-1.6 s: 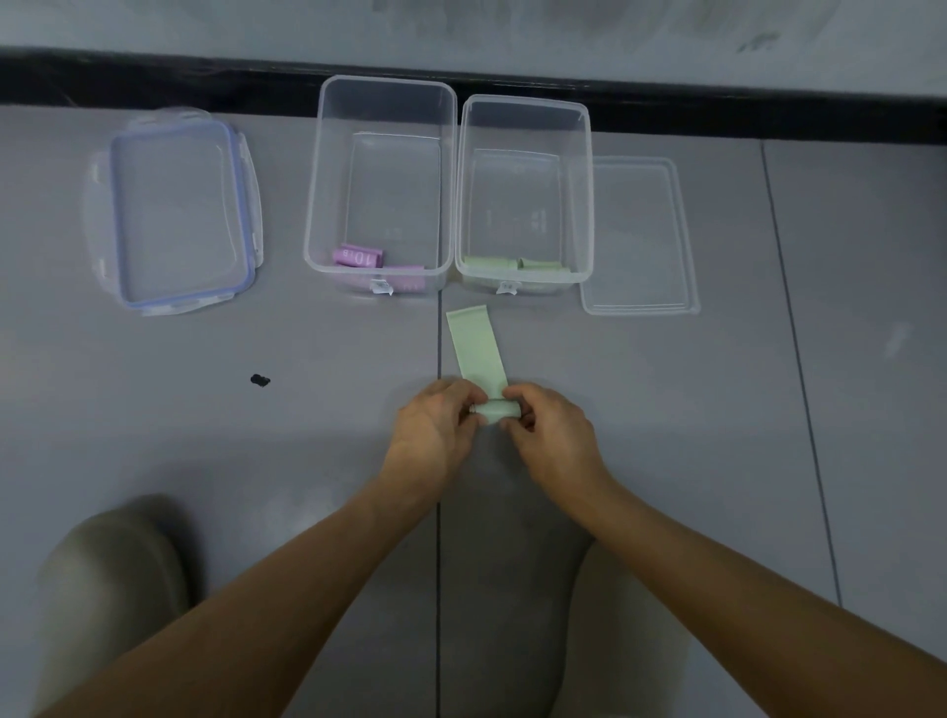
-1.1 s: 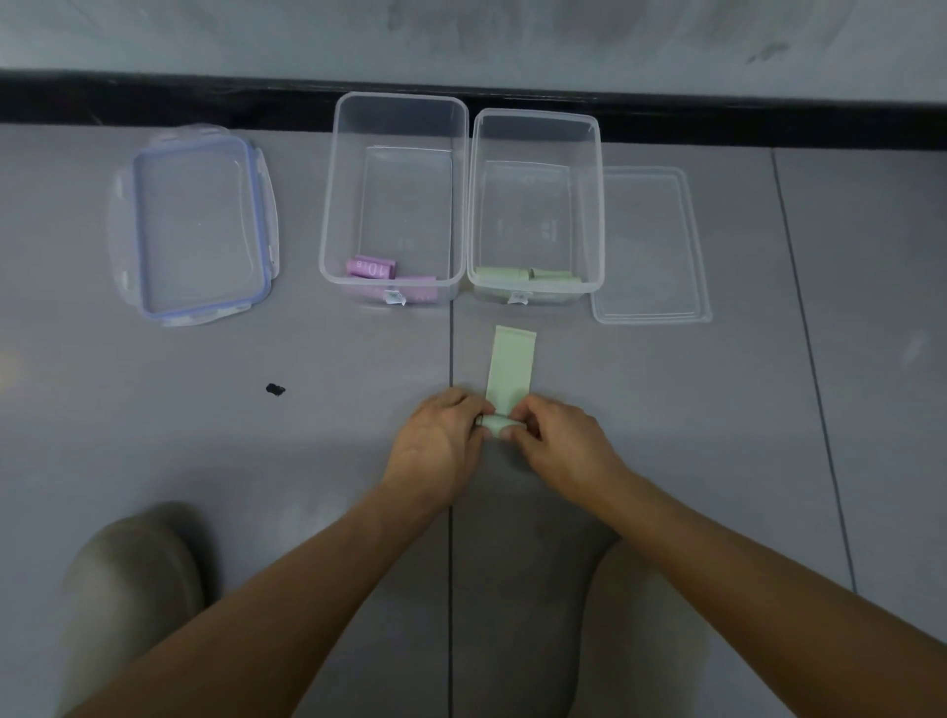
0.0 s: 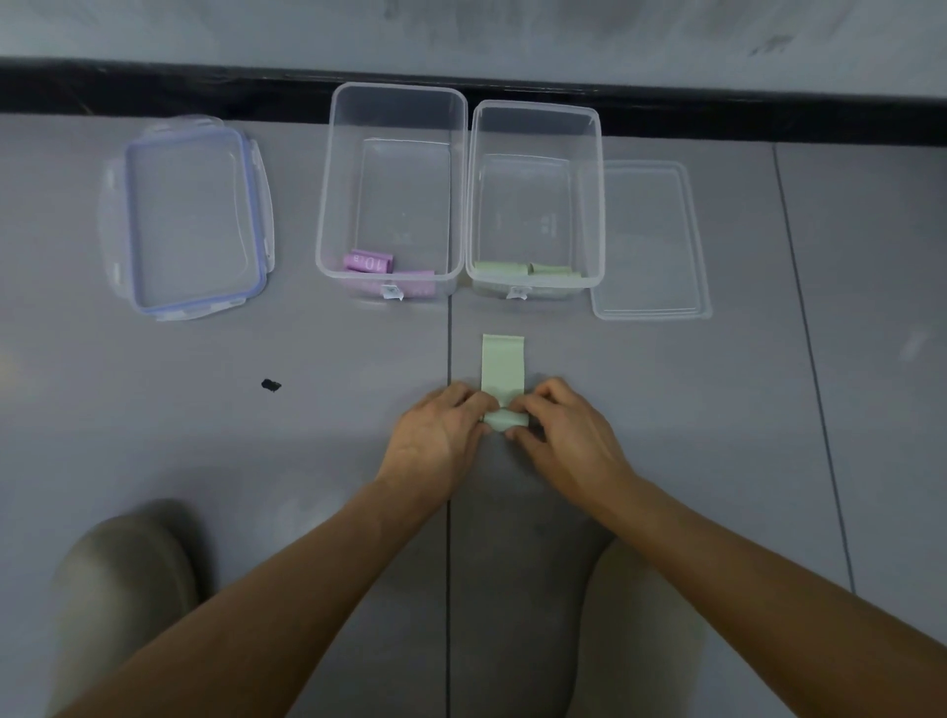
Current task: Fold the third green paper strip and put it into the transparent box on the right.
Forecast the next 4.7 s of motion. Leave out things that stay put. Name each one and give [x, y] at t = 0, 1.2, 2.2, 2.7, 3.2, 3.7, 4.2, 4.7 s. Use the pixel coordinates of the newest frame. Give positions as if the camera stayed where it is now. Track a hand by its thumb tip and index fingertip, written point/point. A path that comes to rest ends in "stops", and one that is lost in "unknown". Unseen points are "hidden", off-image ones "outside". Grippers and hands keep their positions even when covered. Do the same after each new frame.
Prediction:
light green paper strip: [505, 385] [506, 371] [506, 355] [510, 351] [512, 346] [510, 338] [509, 335] [543, 307]
left hand: [485, 423]/[488, 407] [491, 389]/[491, 377] [498, 372]/[495, 355] [489, 346]/[499, 331] [497, 353]/[495, 331] [491, 341]/[494, 326] [495, 345]/[496, 322] [524, 301]/[521, 311]
right hand: [510, 428]/[511, 407] [509, 409]/[517, 382] [520, 373]/[523, 359] [519, 368]/[518, 344] [513, 355]/[526, 346] [514, 346]/[522, 343] [504, 347]/[515, 336] [545, 310]/[543, 294]

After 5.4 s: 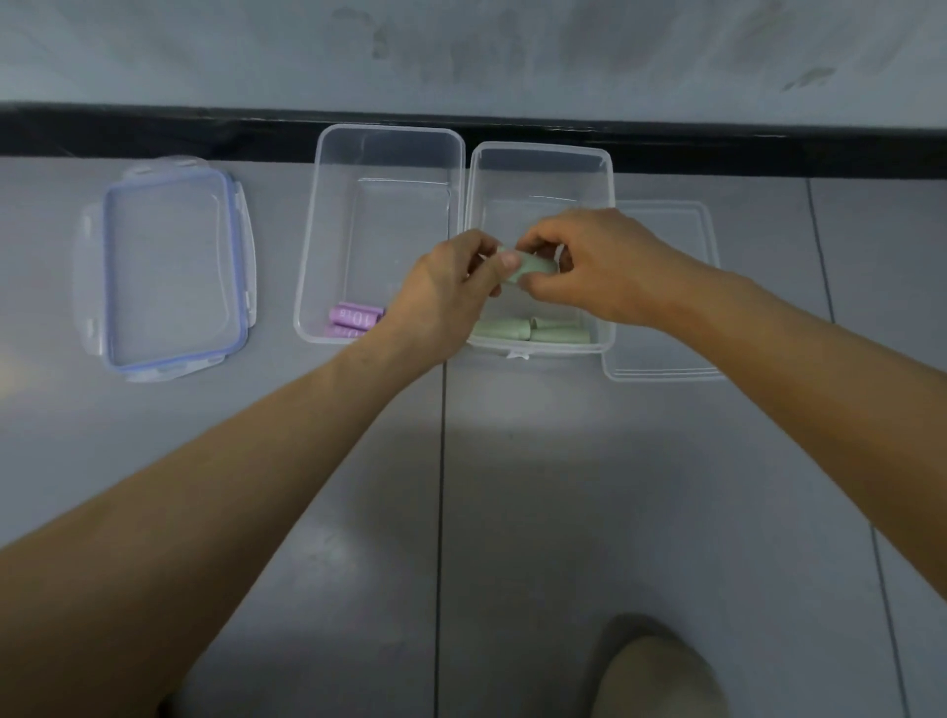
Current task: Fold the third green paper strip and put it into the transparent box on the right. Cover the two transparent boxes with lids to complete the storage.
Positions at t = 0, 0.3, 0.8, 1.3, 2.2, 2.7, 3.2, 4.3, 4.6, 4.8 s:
light green paper strip: [528, 268] [502, 255] [496, 254] [495, 282] [489, 302] [520, 316] stops
smaller transparent box: [539, 252] [539, 252] [539, 252] [539, 252] [539, 252] [539, 252] [539, 252] [561, 276] stops
plain transparent lid: [663, 290] [663, 290] [663, 290] [663, 290] [663, 290] [663, 290] [663, 290] [711, 280] [703, 217] [659, 244]
left hand: [512, 247]/[505, 259] [487, 272]/[478, 224] [486, 314]/[468, 240] [494, 323]/[454, 238] [488, 328]/[453, 238] [505, 274]/[476, 210] [599, 359]/[593, 292] [608, 375]/[637, 340] [666, 222]/[656, 240] [649, 219]/[641, 231]
right hand: [514, 276]/[514, 259] [495, 273]/[497, 248] [495, 273]/[491, 248] [490, 298]/[492, 272] [514, 291]/[489, 279] [580, 230]/[551, 219] [749, 316]/[755, 290] [782, 302]/[790, 286] [739, 263]/[756, 214] [643, 319]/[640, 262]

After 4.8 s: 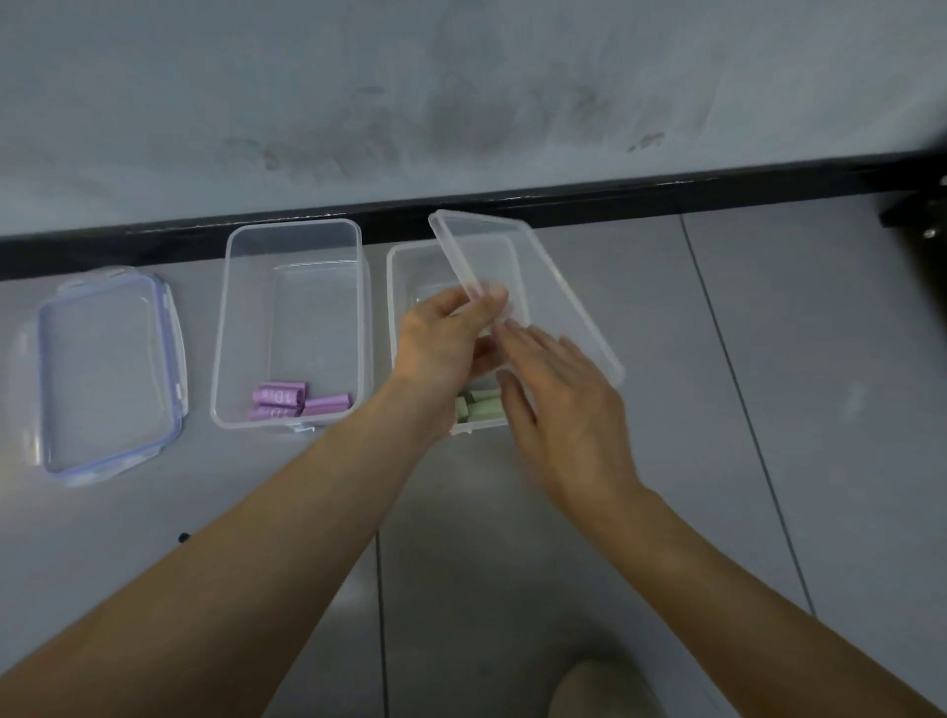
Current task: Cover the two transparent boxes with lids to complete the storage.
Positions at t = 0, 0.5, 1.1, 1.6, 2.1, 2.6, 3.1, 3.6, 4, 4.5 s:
smaller transparent box: [459, 336] [459, 336] [459, 336] [459, 336] [460, 342] [472, 372] [466, 355] stops
plain transparent lid: [525, 302] [492, 317] [464, 328] [462, 330] [463, 333] [473, 366] stops
left hand: [500, 288]/[503, 295] [434, 313]/[420, 294] [405, 310]/[382, 287] [409, 319]/[389, 313] [407, 328]/[388, 272] [425, 365]/[402, 306] [472, 326]/[453, 276] [457, 337]/[446, 296] [467, 380]/[444, 328] [467, 343]/[447, 290]
right hand: [511, 372]/[502, 323] [552, 311]/[564, 284] [521, 309]/[534, 292] [520, 314]/[532, 294] [516, 317]/[527, 301] [525, 358]/[538, 332] [487, 325]/[513, 274] [494, 323]/[523, 276] [488, 371]/[520, 310] [488, 345]/[507, 292]

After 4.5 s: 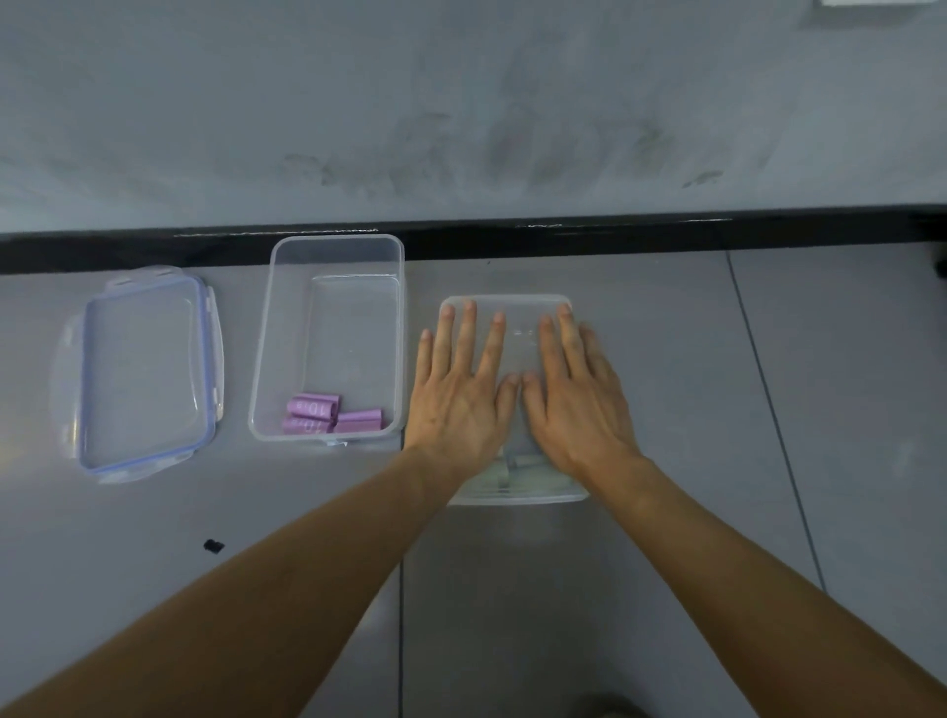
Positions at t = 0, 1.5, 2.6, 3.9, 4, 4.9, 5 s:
larger transparent box: [331, 339] [331, 339] [331, 339] [331, 339] [331, 339] [323, 397] [324, 398]
plain transparent lid: [513, 397] [540, 374] stops
blue-rimmed clip lid: [144, 375] [144, 375] [65, 277] [333, 335] [336, 333] [332, 387] [329, 386]
left hand: [509, 372]/[492, 317] [189, 386]/[138, 333] outside [245, 362]/[215, 325] [251, 358]/[225, 322] [244, 383]/[226, 332] [264, 348]/[235, 293]
right hand: [529, 375]/[551, 322] [123, 350]/[124, 284] [164, 308]/[189, 236] [381, 351]/[405, 296] [384, 350]/[407, 296] [384, 403]/[395, 322] [360, 375]/[366, 290]

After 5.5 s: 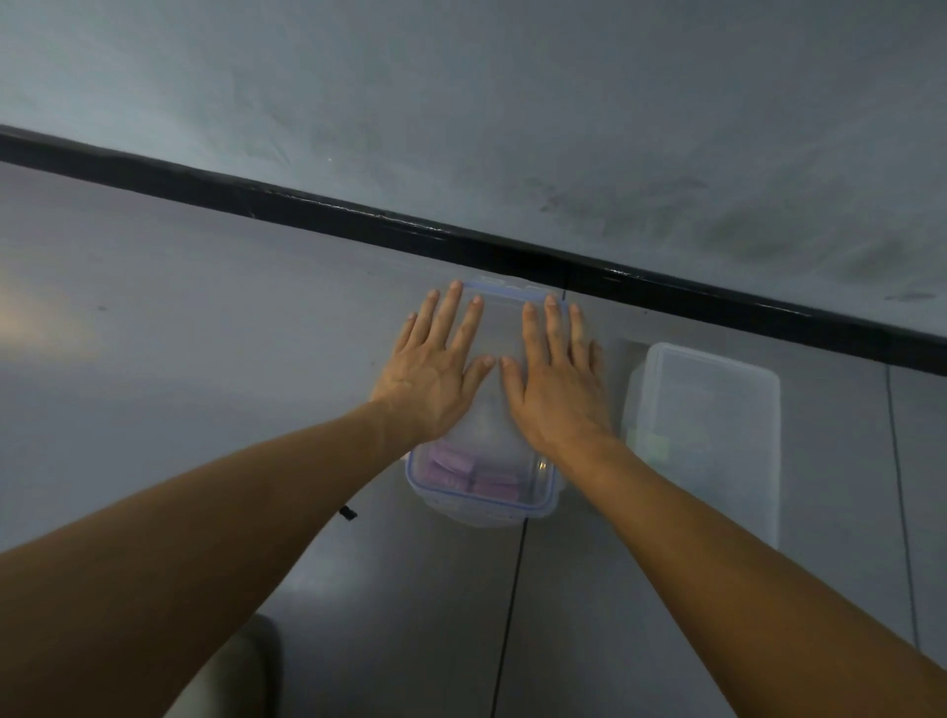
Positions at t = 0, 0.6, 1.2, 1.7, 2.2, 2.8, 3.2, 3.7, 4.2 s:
left hand: [489, 353]/[471, 296] [492, 353]/[469, 294] [457, 337]/[443, 292] [443, 382]/[428, 361] [433, 398]/[445, 371] [454, 515]/[461, 434] [464, 518]/[460, 432] [467, 501]/[452, 438] [466, 508]/[452, 413]
right hand: [509, 355]/[536, 303] [501, 306]/[519, 283] [500, 289]/[520, 295] [558, 405]/[574, 393] [549, 422]/[542, 422] [524, 473]/[546, 406] [495, 516]/[541, 427] [493, 515]/[541, 434] [537, 464]/[589, 411]

